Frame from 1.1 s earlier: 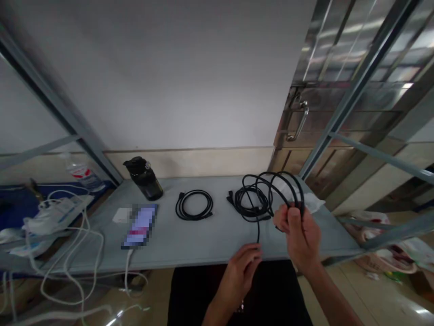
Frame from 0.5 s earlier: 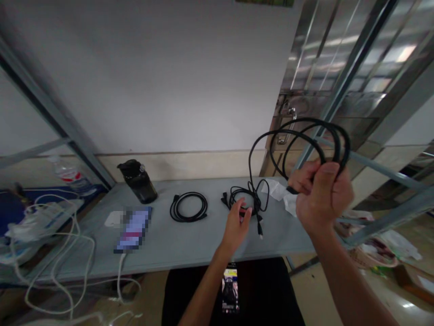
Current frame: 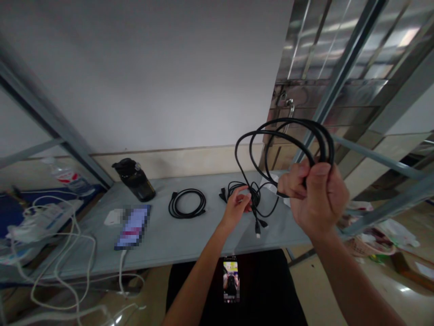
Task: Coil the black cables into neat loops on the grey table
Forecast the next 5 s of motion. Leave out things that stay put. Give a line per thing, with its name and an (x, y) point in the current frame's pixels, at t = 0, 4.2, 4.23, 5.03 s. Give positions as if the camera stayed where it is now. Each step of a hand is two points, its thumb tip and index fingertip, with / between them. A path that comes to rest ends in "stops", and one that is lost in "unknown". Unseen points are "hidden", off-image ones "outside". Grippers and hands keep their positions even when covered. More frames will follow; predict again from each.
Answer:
black cable: (288, 154) (207, 272) (206, 273) (204, 256)
right hand: (319, 163)/(299, 178) (220, 249)/(215, 264) (220, 250)/(216, 266) (208, 308)/(213, 271)

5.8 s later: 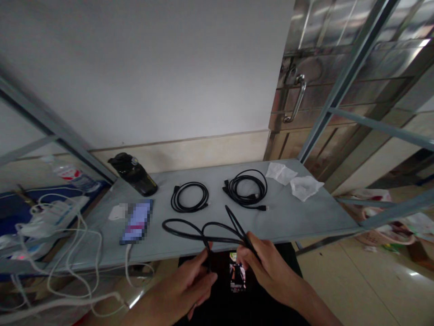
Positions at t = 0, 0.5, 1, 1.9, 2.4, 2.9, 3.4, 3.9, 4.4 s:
black cable: (210, 234) (231, 254) (218, 258) (188, 197) stops
black cable: (247, 188) (247, 188) (247, 188) (247, 188) (247, 188) (247, 188) (249, 186) (271, 180) (243, 205)
left hand: (215, 276)/(218, 251) (206, 274)/(213, 265) (206, 258)/(203, 246) (175, 196)/(170, 188) (192, 203)/(191, 196) (198, 207)/(198, 202) (198, 206)/(198, 200) (226, 214)/(226, 205) (221, 212)/(223, 212)
right hand: (239, 247)/(242, 259) (241, 239)/(244, 258) (236, 247)/(227, 271) (194, 210)/(194, 207) (203, 207)/(203, 197) (222, 207)/(222, 195) (245, 203)/(244, 201) (264, 192)/(263, 197) (233, 225)/(231, 223)

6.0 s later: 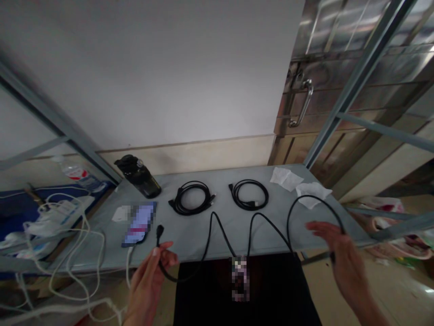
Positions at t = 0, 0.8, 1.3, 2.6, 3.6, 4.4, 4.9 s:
black cable: (251, 231) (210, 251) (188, 195) (191, 188) stops
black cable: (249, 195) (249, 195) (249, 195) (249, 195) (248, 198) (241, 221) (281, 234)
left hand: (159, 249)/(170, 245) (181, 265)/(202, 244) unknown
right hand: (340, 240)/(311, 231) (190, 322)/(192, 293) (190, 215)/(193, 211) (238, 207)/(243, 207) (239, 210)/(244, 210) (281, 211)/(278, 224) unknown

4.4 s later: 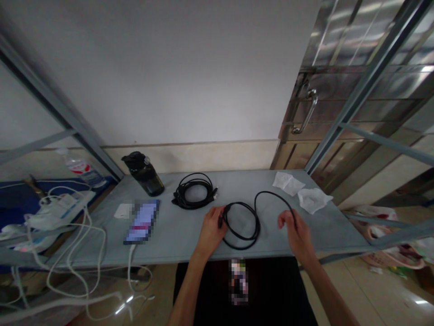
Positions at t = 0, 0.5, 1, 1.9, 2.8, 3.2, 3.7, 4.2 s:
black cable: (195, 194) (195, 194) (195, 194) (195, 194) (195, 194) (204, 199) (238, 203) (238, 203)
black cable: (195, 195) (195, 195) (195, 195) (195, 195) (195, 195) (204, 199) (238, 204) (238, 204)
black cable: (195, 190) (195, 190) (195, 190) (195, 190) (195, 190) (204, 197) (238, 202) (238, 202)
black cable: (245, 222) (284, 236) (257, 228) (210, 206) (195, 193) (203, 198) (238, 202) (238, 202)
left hand: (221, 222)/(228, 209) (182, 228)/(183, 215) (203, 231)/(200, 222) (195, 207)/(190, 194) (184, 198)/(183, 187) (180, 199)/(178, 188) (186, 200)/(186, 193) (187, 200)/(186, 194)

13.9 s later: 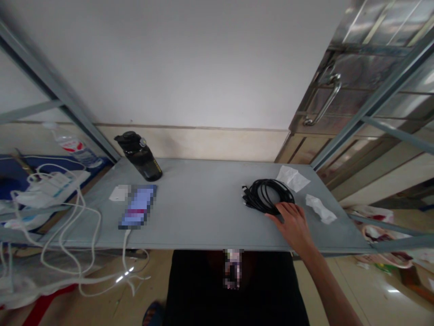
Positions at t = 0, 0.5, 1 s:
black cable: (271, 197) (279, 182) (347, 181)
right hand: (268, 213)/(273, 207) (281, 188)/(283, 196) (416, 199)/(377, 210)

